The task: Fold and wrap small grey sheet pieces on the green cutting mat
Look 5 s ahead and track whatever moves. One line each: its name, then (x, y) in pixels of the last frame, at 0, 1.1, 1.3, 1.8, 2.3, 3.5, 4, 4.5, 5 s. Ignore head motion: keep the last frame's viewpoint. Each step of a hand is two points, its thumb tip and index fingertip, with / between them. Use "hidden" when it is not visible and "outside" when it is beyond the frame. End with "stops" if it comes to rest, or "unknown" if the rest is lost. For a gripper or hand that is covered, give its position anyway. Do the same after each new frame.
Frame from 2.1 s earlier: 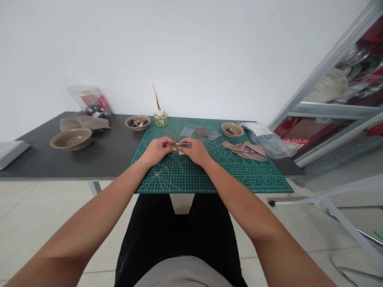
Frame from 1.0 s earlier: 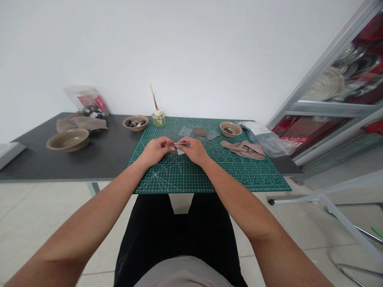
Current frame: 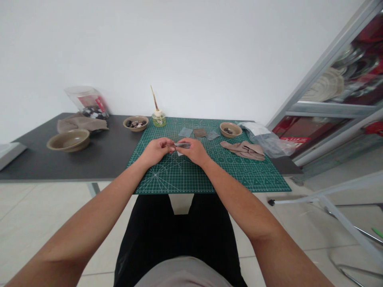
small grey sandpaper sheet: (181, 147) (183, 142) (182, 140) (176, 145) (174, 141) (172, 144) stops
right hand: (175, 148)/(176, 147) (182, 140)/(180, 138) (184, 141)/(181, 134) (176, 149)/(169, 141) (178, 148)/(169, 136) (178, 150)/(166, 141) stops

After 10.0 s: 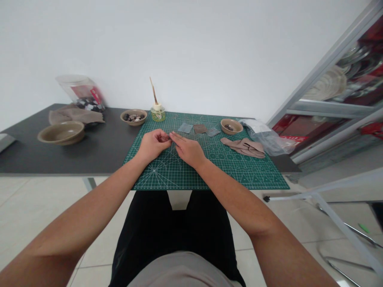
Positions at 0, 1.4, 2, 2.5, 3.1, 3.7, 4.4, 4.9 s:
small grey sandpaper sheet: (172, 137) (175, 140) (171, 138) (171, 137) (172, 138) (174, 139) (172, 139) (180, 139)
left hand: (171, 142)/(167, 141) (173, 140)/(167, 138) (170, 141)/(166, 140) (170, 141)/(168, 140) (171, 141)/(165, 139) (173, 140)/(165, 139) (173, 141)/(167, 141) (173, 138)/(170, 132)
right hand: (178, 145)/(168, 134) (179, 144)/(170, 131) (178, 146)/(166, 134) (178, 146)/(167, 134) (178, 145)/(168, 132) (179, 144)/(170, 132) (178, 145)/(169, 134) (183, 138)/(176, 132)

